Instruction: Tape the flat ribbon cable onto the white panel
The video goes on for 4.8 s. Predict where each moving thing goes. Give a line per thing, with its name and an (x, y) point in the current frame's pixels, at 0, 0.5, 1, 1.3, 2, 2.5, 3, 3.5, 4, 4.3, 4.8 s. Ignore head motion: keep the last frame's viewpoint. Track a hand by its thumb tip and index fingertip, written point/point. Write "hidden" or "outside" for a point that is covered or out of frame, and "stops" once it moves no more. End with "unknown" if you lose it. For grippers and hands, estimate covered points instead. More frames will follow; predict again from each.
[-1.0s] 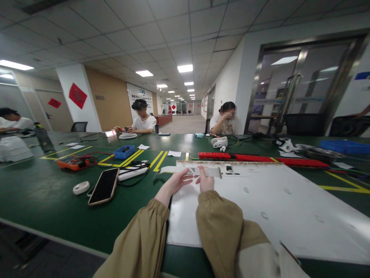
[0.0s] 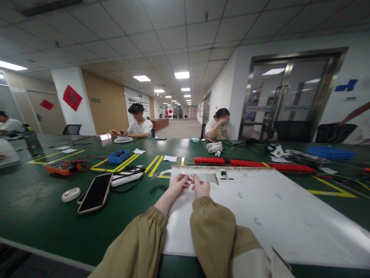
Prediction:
silver flat ribbon cable: (190, 175) (187, 173) (184, 170) (184, 170) (185, 168) (186, 168) stops
left hand: (190, 175)/(190, 179) (189, 173)/(188, 179) (187, 173)/(184, 179) (184, 170)/(185, 176) (186, 172)/(186, 179) (188, 175)/(187, 179) stops
right hand: (194, 174)/(192, 181) (189, 176)/(188, 185) (189, 176)/(186, 188) (191, 176)/(186, 187) (189, 176)/(186, 187) (190, 176)/(187, 188) (188, 176)/(187, 187) (189, 176)/(187, 186) (188, 175)/(187, 186) (187, 176)/(187, 183) (188, 175)/(187, 188)

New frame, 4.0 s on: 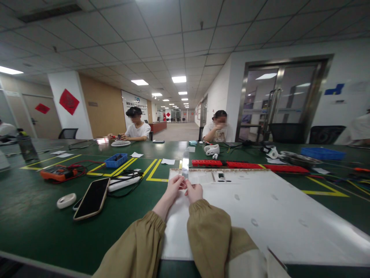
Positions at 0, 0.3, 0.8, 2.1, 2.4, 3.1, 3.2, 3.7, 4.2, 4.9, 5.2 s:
silver flat ribbon cable: (186, 171) (186, 171) (186, 172) (181, 175) (184, 175) (187, 174) (187, 175) (197, 173) (190, 175) (186, 185) (188, 187)
left hand: (186, 177)/(184, 182) (186, 177)/(184, 181) (187, 178)/(185, 181) (180, 173)/(179, 177) (183, 175)/(182, 178) (188, 178)/(187, 182) (189, 179)/(188, 182) (190, 183)/(189, 185) (181, 175)/(182, 178) (184, 183)/(188, 182) (187, 182)/(189, 183)
right hand: (186, 178)/(185, 189) (185, 179)/(185, 186) (186, 178)/(185, 191) (180, 181)/(180, 194) (183, 181)/(181, 185) (189, 178)/(188, 179) (190, 178)/(189, 179) (199, 175)/(199, 175) (195, 178)/(194, 177) (193, 185)/(187, 181) (194, 186)/(189, 181)

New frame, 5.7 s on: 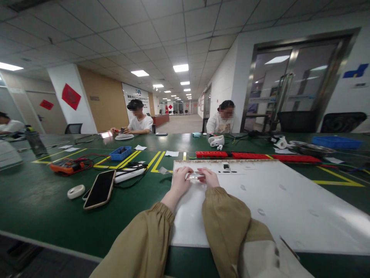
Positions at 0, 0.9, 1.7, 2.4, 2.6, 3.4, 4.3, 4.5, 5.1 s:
right hand: (201, 170)/(197, 169) (204, 169)/(201, 171) (205, 175)/(201, 172) (196, 177)/(195, 174) (194, 179)/(195, 176) (197, 178)/(195, 178) (198, 176)/(198, 177) (199, 177)/(197, 177) (201, 179)/(198, 177)

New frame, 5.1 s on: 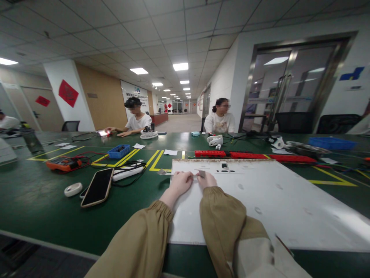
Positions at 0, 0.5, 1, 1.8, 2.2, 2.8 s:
silver flat ribbon cable: (194, 175) (195, 176) (196, 177) (202, 181) (201, 176) (202, 182)
left hand: (191, 178)/(193, 178) (193, 180)/(193, 179) (195, 180)/(194, 181) (196, 180)/(194, 182) (195, 179)/(195, 181) (198, 183)/(195, 180)

